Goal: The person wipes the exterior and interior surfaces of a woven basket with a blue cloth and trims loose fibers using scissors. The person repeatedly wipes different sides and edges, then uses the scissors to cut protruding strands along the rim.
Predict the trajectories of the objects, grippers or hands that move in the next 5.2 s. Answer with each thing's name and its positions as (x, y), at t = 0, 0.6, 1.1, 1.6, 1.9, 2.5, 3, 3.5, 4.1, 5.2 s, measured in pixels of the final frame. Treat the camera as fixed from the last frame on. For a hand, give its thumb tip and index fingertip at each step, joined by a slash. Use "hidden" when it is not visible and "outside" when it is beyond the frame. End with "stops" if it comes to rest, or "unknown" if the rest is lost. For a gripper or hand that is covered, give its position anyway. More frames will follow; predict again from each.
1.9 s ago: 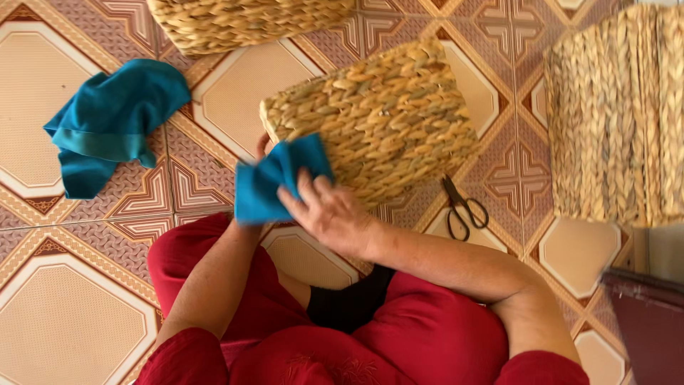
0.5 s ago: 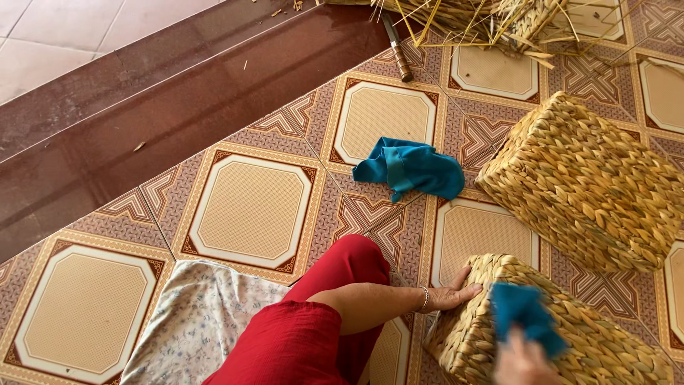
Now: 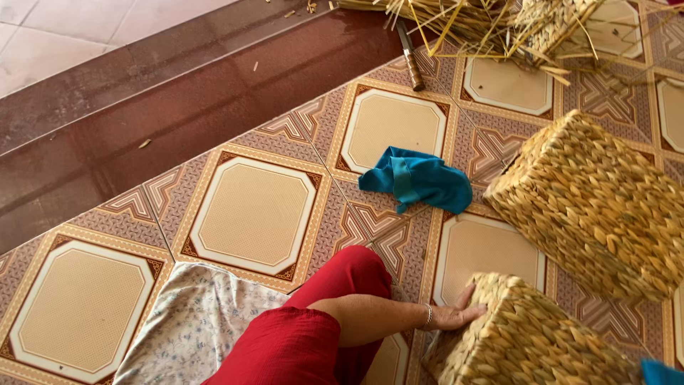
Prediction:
woven rectangular basket: (529, 340) (503, 319) (509, 307) (510, 306) (526, 307) (560, 312) (566, 315) (561, 329) (545, 322) (565, 329)
folded blue cloth: (663, 374) (520, 333) (442, 322) outside outside outside (500, 276) (571, 291) (640, 327) (623, 315)
left hand: (485, 305)/(473, 280) (441, 264)/(434, 249) (442, 254)/(443, 243) (457, 246)/(446, 238) (486, 274)/(480, 231) (463, 326)/(492, 256) (443, 326)/(468, 281) (443, 327)/(472, 263) (441, 329)/(470, 263) (449, 326)/(477, 261)
right hand: (582, 359)/(594, 341) (528, 379)/(530, 351) (444, 355)/(451, 330) outside outside outside (510, 313)/(507, 291) (558, 319)/(567, 307) (607, 351)/(621, 340) (633, 369)/(643, 346)

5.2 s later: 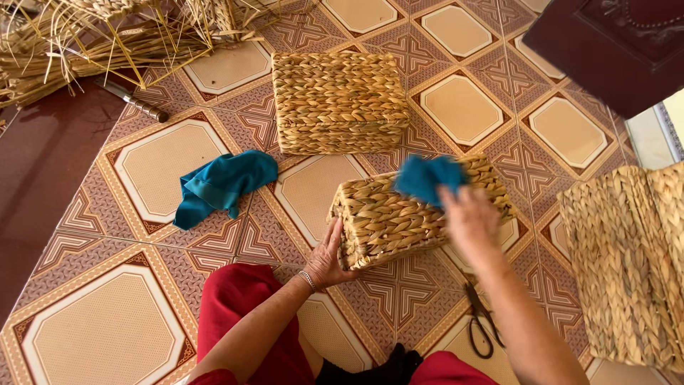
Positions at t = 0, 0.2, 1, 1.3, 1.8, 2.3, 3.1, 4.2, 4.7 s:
woven rectangular basket: (417, 214) (422, 212) (416, 213) (427, 206) (435, 201) (458, 179) (392, 191) (371, 193) (372, 193)
folded blue cloth: (430, 179) (497, 167) (469, 172) (363, 227) (532, 183) (558, 187) (416, 170) (389, 135) (423, 119)
left hand: (359, 278)/(339, 217) (362, 278)/(340, 218) (363, 277)/(342, 216) (364, 276)/(352, 224) (358, 228)/(337, 207) (380, 235)/(358, 199) (341, 155)/(351, 149) (316, 150)/(323, 166) (316, 152)/(317, 174)
right hand: (456, 205)/(450, 188) (491, 192)/(495, 177) (464, 200)/(465, 191) (403, 240)/(379, 226) (536, 187)/(537, 184) (541, 187)/(537, 183) (453, 193)/(439, 173) (395, 172)/(400, 158) (432, 136)/(438, 129)

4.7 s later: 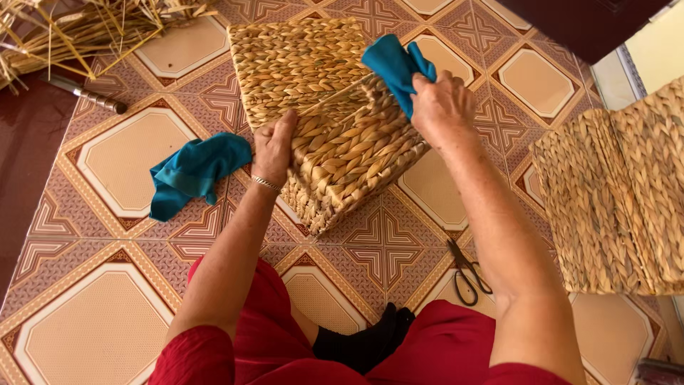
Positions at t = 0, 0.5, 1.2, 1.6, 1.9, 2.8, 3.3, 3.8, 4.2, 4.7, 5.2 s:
woven rectangular basket: (351, 155) (356, 155) (357, 151) (362, 146) (359, 150) (387, 184) (348, 192) (361, 188) (374, 168) (347, 206) (343, 194)
folded blue cloth: (398, 70) (328, 114) (361, 96) (461, 97) (442, 150) (345, 185) (403, 137) (391, 142) (293, 197) (399, 140) (412, 136)
left hand: (288, 115)/(291, 138) (288, 118)/(299, 128) (286, 114)/(294, 131) (311, 93)/(314, 94) (367, 83)/(336, 108) (282, 176)/(289, 175) (289, 167)/(290, 173) (290, 173)/(290, 183) (263, 167)/(272, 167) (284, 177)/(287, 187) (290, 164)/(289, 179)
right hand: (409, 88)/(414, 80) (374, 133)/(360, 120) (398, 116)/(391, 103) (459, 104)/(456, 102) (441, 137)/(433, 124) (358, 224)/(357, 208) (414, 174)/(411, 152) (404, 171)/(401, 160) (327, 224)/(314, 209) (398, 170)/(397, 160) (422, 161)/(421, 163)

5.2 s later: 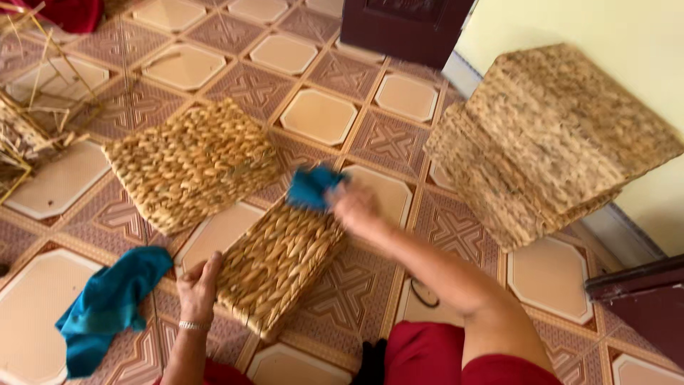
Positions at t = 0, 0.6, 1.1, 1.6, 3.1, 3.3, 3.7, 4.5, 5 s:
woven rectangular basket: (280, 262) (299, 248) (293, 245) (293, 250) (275, 248) (287, 226) (268, 214) (284, 273) (285, 273)
folded blue cloth: (314, 186) (279, 266) (245, 328) (377, 195) (271, 215) (241, 292) (343, 165) (286, 240) (341, 205)
left hand: (214, 259)/(220, 274) (211, 274)/(218, 281) (207, 272)/(212, 287) (238, 241)/(239, 241) (220, 265)/(226, 271) (221, 262)/(227, 267) (184, 266)/(206, 241) (216, 323)/(242, 306) (221, 322)/(247, 306)
right hand: (333, 203)/(333, 205) (313, 263)/(310, 262) (282, 328)/(270, 317) (380, 200)/(374, 190) (301, 241)/(287, 231) (283, 303)/(262, 294) (346, 167)/(339, 151) (290, 272)/(282, 243) (348, 231)/(343, 204)

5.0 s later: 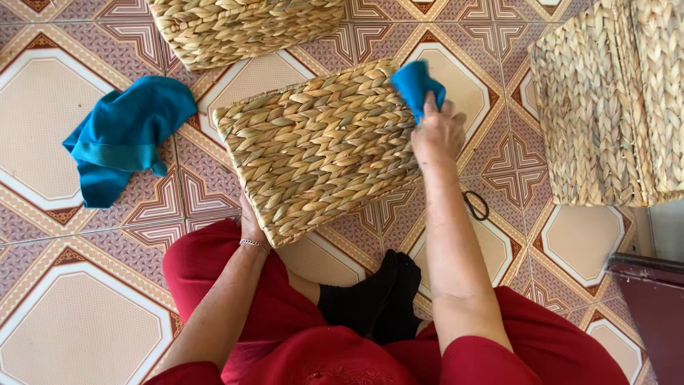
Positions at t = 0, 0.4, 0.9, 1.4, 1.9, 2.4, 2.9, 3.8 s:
woven rectangular basket: (318, 150) (318, 144) (325, 155) (317, 149) (328, 126) (330, 130) (333, 129) (334, 138)
folded blue cloth: (417, 88) (225, 184) (331, 102) (394, 125) (277, 189) (282, 171) (441, 130) (413, 89)
left hand: (242, 186)/(270, 175) (244, 187)/(274, 175) (249, 187)/(274, 177) (246, 186)/(271, 175) (246, 170)/(264, 167) (250, 161)/(275, 154) (248, 158)/(268, 153) (246, 161)/(267, 159)
right hand: (413, 124)/(420, 87) (242, 203)/(222, 179) (335, 139)/(330, 104) (402, 155)/(403, 120) (322, 206)/(309, 185) (306, 209)/(295, 177) (433, 147)/(449, 119) (396, 124)/(405, 105)

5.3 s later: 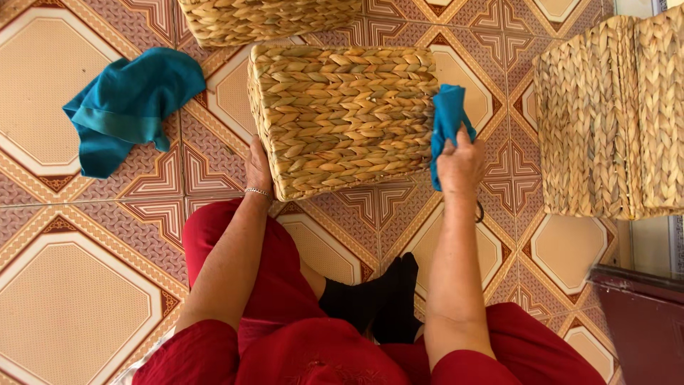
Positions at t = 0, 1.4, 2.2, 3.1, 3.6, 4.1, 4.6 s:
woven rectangular basket: (344, 118) outside outside hidden hidden hidden hidden
folded blue cloth: (449, 123) (457, 71) outside outside (666, 143) (677, 171) (567, 164)
pale woven rectangular basket: (660, 112) (660, 112) hidden outside outside outside outside
left hand: (254, 137)/(269, 137) (185, 27)/(204, 7) outside (224, 13)/(205, 12) (307, 60)/(295, 46) (524, 72)/(512, 49) (619, 68)/(569, 21)
right hand: (444, 140)/(455, 121) (456, 73)/(466, 48) outside outside (663, 166)/outside outside (601, 177)/(612, 171)

